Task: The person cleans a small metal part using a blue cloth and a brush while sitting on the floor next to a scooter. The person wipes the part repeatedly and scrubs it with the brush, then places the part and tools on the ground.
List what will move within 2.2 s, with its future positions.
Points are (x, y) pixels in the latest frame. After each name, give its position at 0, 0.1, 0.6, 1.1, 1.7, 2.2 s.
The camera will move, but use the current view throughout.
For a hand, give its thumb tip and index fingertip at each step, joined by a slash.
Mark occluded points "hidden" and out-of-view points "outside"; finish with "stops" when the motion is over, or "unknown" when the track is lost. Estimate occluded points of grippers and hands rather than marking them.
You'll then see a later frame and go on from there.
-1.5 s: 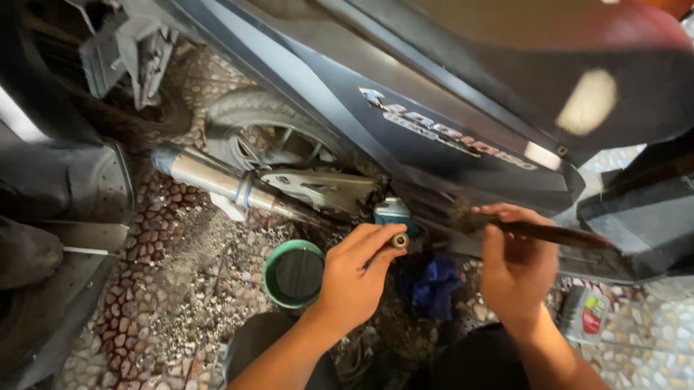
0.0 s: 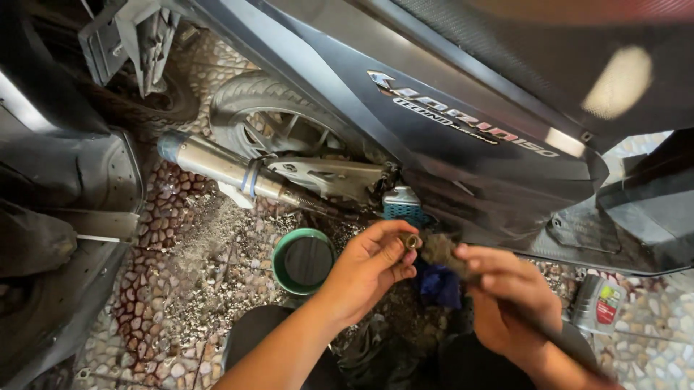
small cylindrical metal part: (412, 242) (412, 241) (411, 241) (403, 236) (409, 241) (395, 229)
long-handled brown brush: (504, 303) (482, 308) (494, 279) (528, 259) (491, 260) (492, 276)
left hand: (399, 243)/(412, 233) (400, 244)/(412, 235) (399, 242)/(413, 232) (388, 239)/(404, 226) (402, 249)/(407, 234) (390, 234)/(393, 219)
right hand: (480, 271)/(494, 271) (462, 297)/(467, 282) (462, 257)/(465, 254) (482, 252)/(493, 243) (457, 271)/(462, 255) (447, 282)/(451, 268)

